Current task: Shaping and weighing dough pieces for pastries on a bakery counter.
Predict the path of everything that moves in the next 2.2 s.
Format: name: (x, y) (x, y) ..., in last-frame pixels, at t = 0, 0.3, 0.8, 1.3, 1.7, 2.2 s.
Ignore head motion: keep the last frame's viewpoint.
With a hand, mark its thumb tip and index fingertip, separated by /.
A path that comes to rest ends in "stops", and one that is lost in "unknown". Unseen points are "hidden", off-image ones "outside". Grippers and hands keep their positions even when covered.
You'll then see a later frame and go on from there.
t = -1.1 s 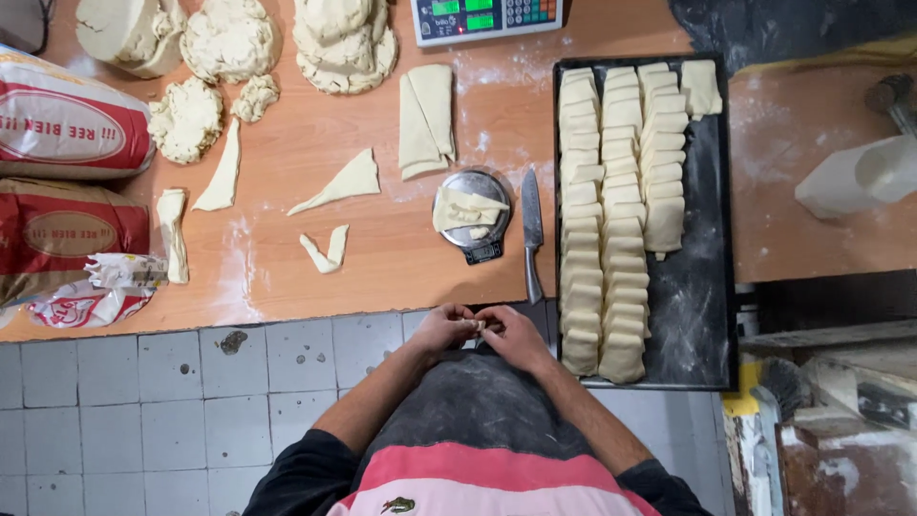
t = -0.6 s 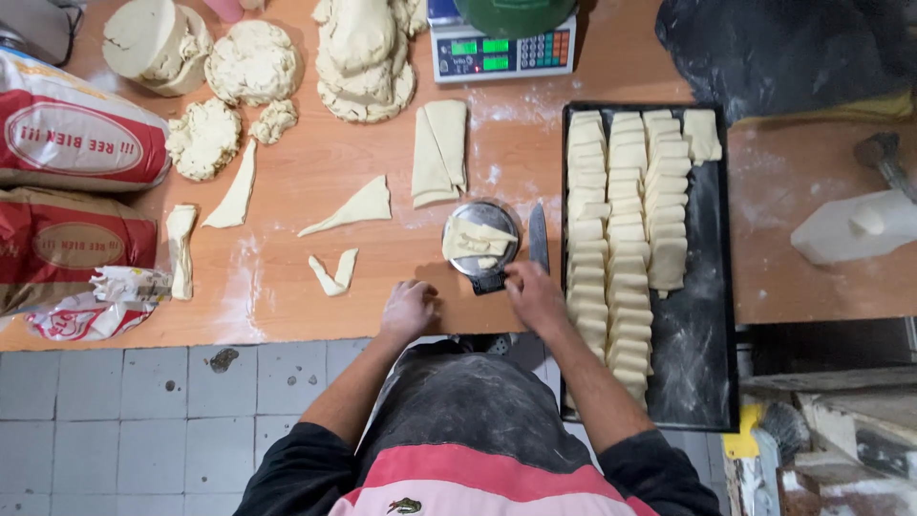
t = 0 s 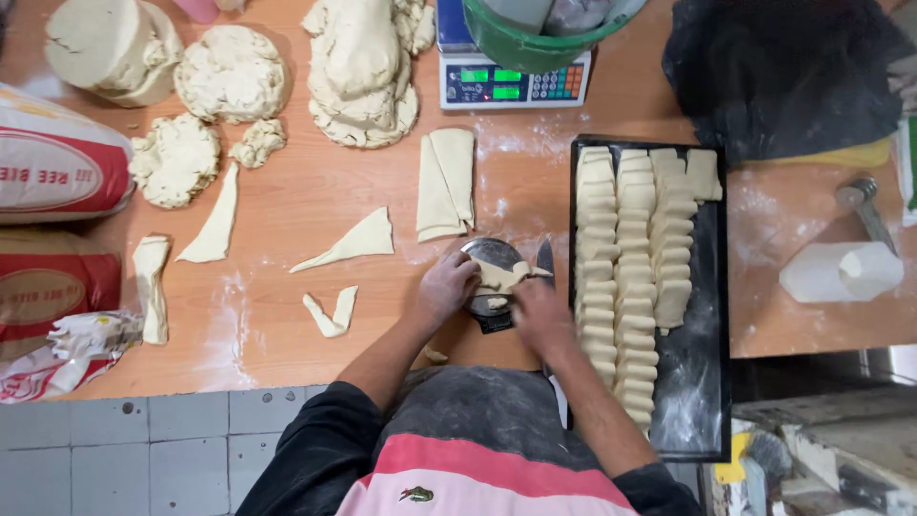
right hand: (514, 308)/(515, 287) (496, 296)/(495, 282) (492, 293)/(491, 267) (498, 285)/(486, 265) (493, 284)/(487, 269) (492, 281)/(488, 271)

